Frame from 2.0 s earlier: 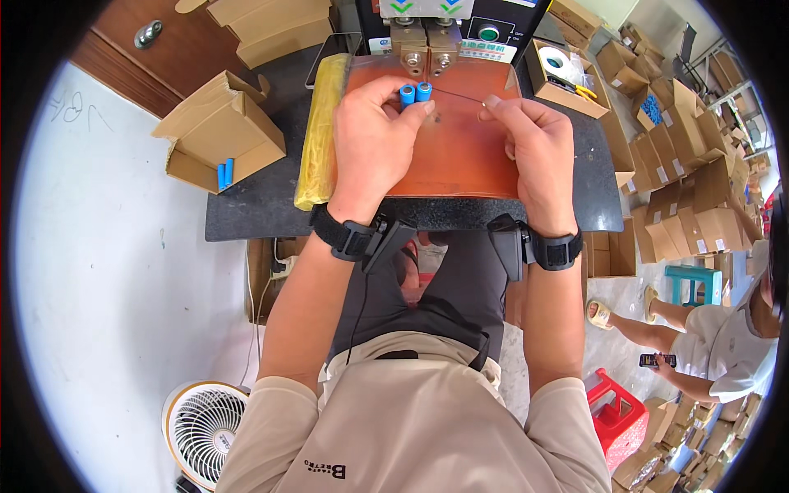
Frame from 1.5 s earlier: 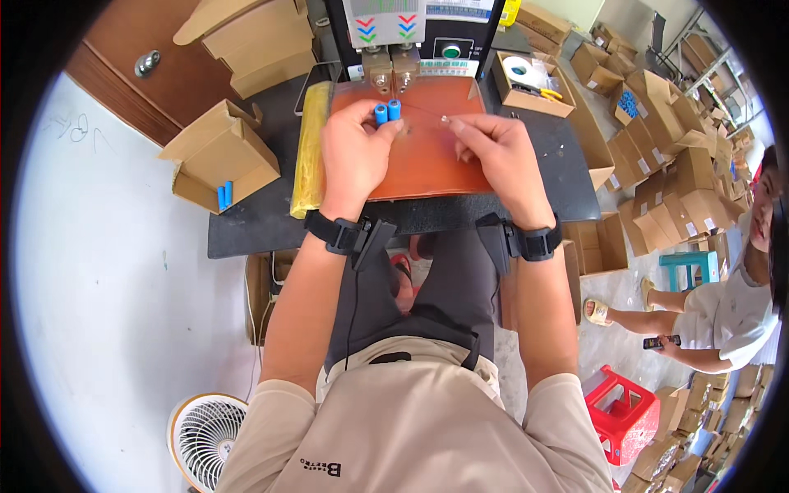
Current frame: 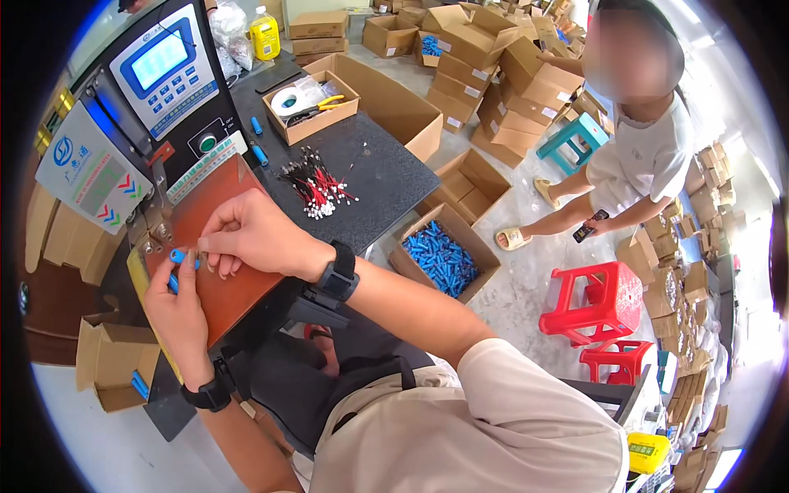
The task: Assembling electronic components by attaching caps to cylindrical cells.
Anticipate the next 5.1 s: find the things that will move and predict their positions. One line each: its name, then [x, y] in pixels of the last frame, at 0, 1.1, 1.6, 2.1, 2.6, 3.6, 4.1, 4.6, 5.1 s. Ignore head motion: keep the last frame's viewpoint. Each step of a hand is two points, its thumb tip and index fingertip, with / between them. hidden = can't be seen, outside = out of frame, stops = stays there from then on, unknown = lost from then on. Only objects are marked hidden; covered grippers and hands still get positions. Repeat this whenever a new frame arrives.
blue cylindrical cell: [196, 263] [186, 261] [188, 263] [175, 260] [188, 238] [191, 238] [237, 216] hidden hidden
blue cylindrical cell: [175, 267] [168, 266] [167, 267] [171, 282] [176, 259] [176, 257] [173, 282] [169, 293] [168, 289]
red and black wire lead: hidden [197, 260] [199, 263] [202, 248] [205, 235] [206, 237] [245, 198] hidden hidden
left hand: [185, 254]/[183, 251] [179, 252]/[181, 248] [178, 254]/[181, 254] [183, 258]/[183, 258] [196, 243]/[197, 245] [200, 241]/[197, 244] [191, 262]/[182, 244] [161, 282]/[162, 253] [164, 282]/[166, 254]
right hand: [202, 244]/[205, 252] [192, 244]/[198, 249] [213, 277]/[222, 277] [208, 261]/[214, 265] [207, 217]/[214, 231] [207, 222]/[213, 234] [273, 189]/[267, 201] [415, 180]/[424, 178] [352, 138]/[356, 140]

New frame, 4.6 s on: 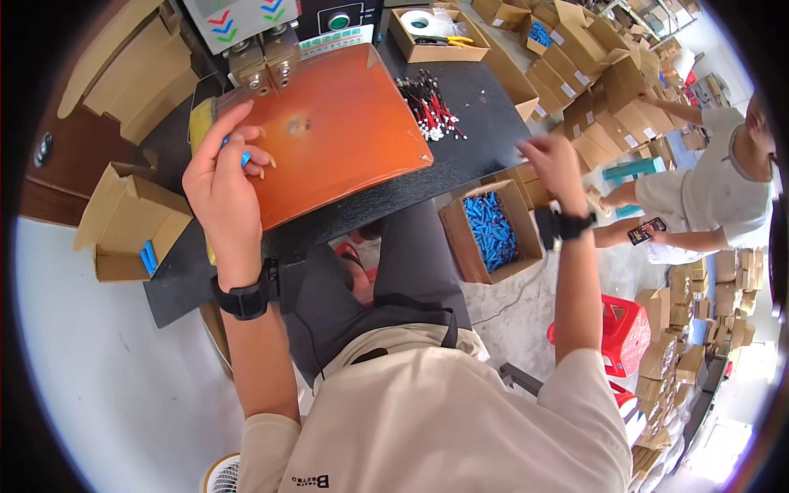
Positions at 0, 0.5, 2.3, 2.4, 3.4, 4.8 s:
blue cylindrical cell: [239, 153] [239, 149] [291, 108] [292, 109] [280, 129] [293, 102]
left hand: [235, 138]/[250, 107] [237, 139]/[252, 110] [304, 119]/[294, 112] [305, 119]/[294, 112] [301, 122]/[298, 115] [302, 109]/[299, 116]
right hand: [520, 144]/[526, 147] [472, 82]/[474, 85] [343, 105]/[342, 108] [343, 106]/[342, 109] [350, 102]/[341, 101] [320, 95]/[315, 110]

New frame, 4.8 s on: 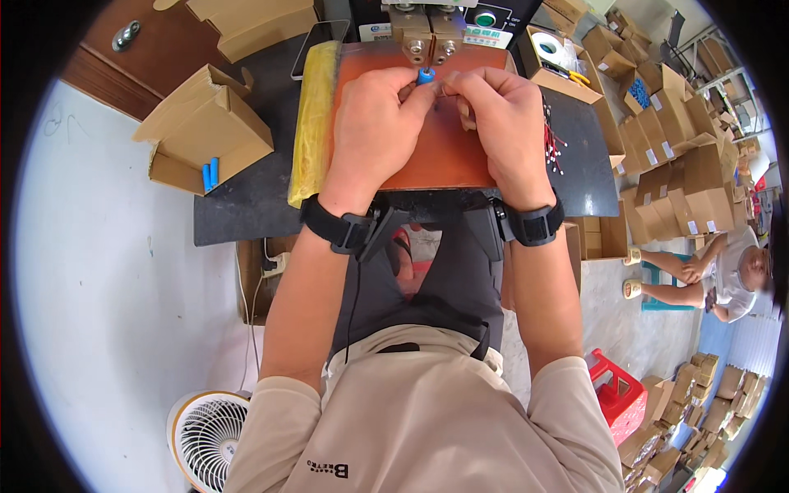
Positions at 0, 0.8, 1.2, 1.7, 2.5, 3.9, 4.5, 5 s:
blue cylindrical cell: [424, 78] [422, 93] [429, 92] [423, 97] hidden hidden hidden hidden
blue cylindrical cell: [215, 171] [215, 171] [215, 171] [215, 171] hidden [295, 121] [416, 87] [418, 81]
blue cylindrical cell: [206, 176] [206, 176] [206, 176] [206, 176] hidden [259, 111] [400, 103] [403, 97]
red and black wire lead: hidden hidden hidden hidden hidden [510, 107] [466, 88] [460, 85]
left hand: [432, 89]/[424, 94] [371, 91]/[370, 78] unknown
right hand: [457, 82]/[446, 95] [449, 89]/[444, 105] [457, 88]/[453, 101] [458, 94]/[449, 105] [609, 252]/[611, 249] [542, 117]/[529, 120] [496, 94]/[485, 108] [485, 90]/[477, 105]

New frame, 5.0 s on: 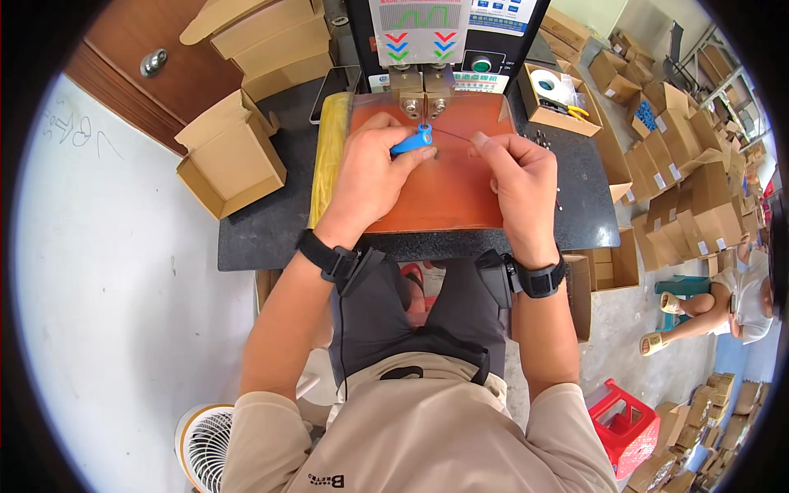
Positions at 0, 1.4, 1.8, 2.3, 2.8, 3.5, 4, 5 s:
blue cylindrical cell: [424, 128] hidden [381, 145] [371, 147] [397, 163] [412, 146] [422, 134] [425, 135]
blue cylindrical cell: [411, 144] [379, 138] [338, 140] [338, 147] [373, 151] [367, 142] [409, 145] [414, 147]
red and black wire lead: [457, 136] hidden hidden hidden [410, 126] [432, 129] [447, 131] [440, 130]
left hand: [430, 154]/[418, 148] [401, 153]/[396, 136] [370, 148]/[380, 142] [375, 149]/[379, 134] [408, 158]/[403, 154] [401, 145]/[392, 141] [423, 151]/[423, 137] [419, 151]/[421, 141]
right hand: [480, 139]/[473, 153] [475, 171]/[467, 165] [443, 166]/[432, 166] [428, 146]/[414, 154] [425, 139]/[416, 146] [414, 137]/[407, 143] [457, 127]/[448, 141] [450, 129]/[446, 150]

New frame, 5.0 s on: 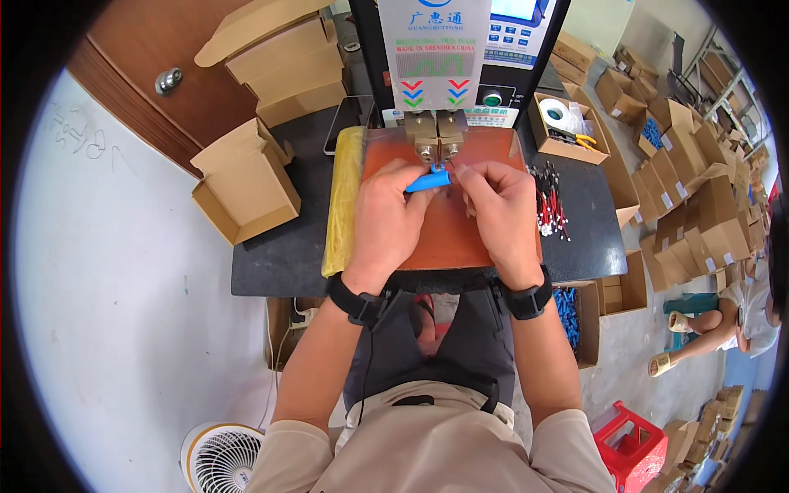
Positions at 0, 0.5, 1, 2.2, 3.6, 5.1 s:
blue cylindrical cell: [438, 170] [448, 170] [631, 303] hidden hidden hidden
blue cylindrical cell: [427, 182] [435, 185] [332, 157] [352, 166] [436, 169] [438, 164]
left hand: [432, 188]/[434, 178] [441, 190]/[440, 171] [358, 154]/[362, 149] [343, 158]/[363, 148] [442, 182]/[438, 175] [443, 178]/[436, 173]
right hand: [462, 167]/[458, 188] [468, 170]/[461, 183] [642, 301]/[640, 298] [570, 212]/[573, 215] [497, 180]/[491, 182] [496, 182]/[487, 175]

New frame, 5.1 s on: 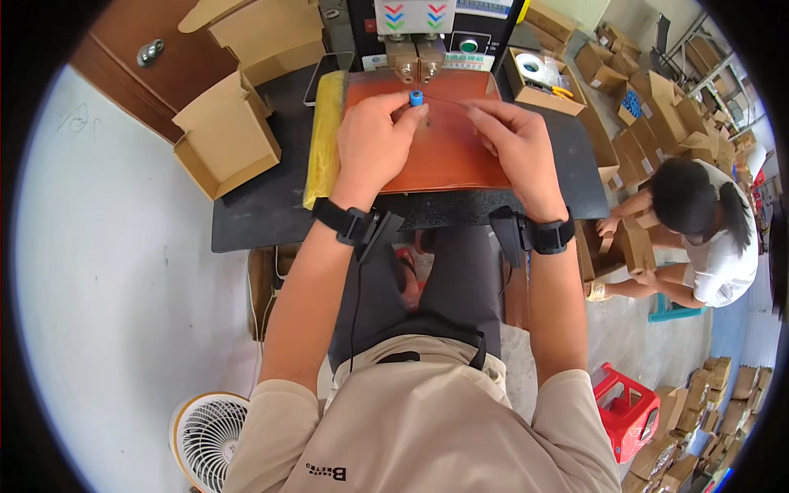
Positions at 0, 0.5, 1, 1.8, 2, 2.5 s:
blue cylindrical cell: [417, 100] [401, 112] [417, 104] [417, 101] [415, 101] [601, 214]
red and black wire lead: [450, 104] [444, 133] [433, 107] [428, 95] [428, 100] hidden
left hand: [422, 112]/[415, 110] [403, 109]/[405, 104] [420, 113]/[419, 103] [421, 110]/[417, 99] [418, 114]/[411, 100] [164, 177]/[146, 177]
right hand: [474, 112]/[466, 108] [477, 124]/[468, 129] [442, 94]/[437, 107] [439, 92]/[433, 104] [435, 96]/[430, 105] [624, 218]/[616, 218]

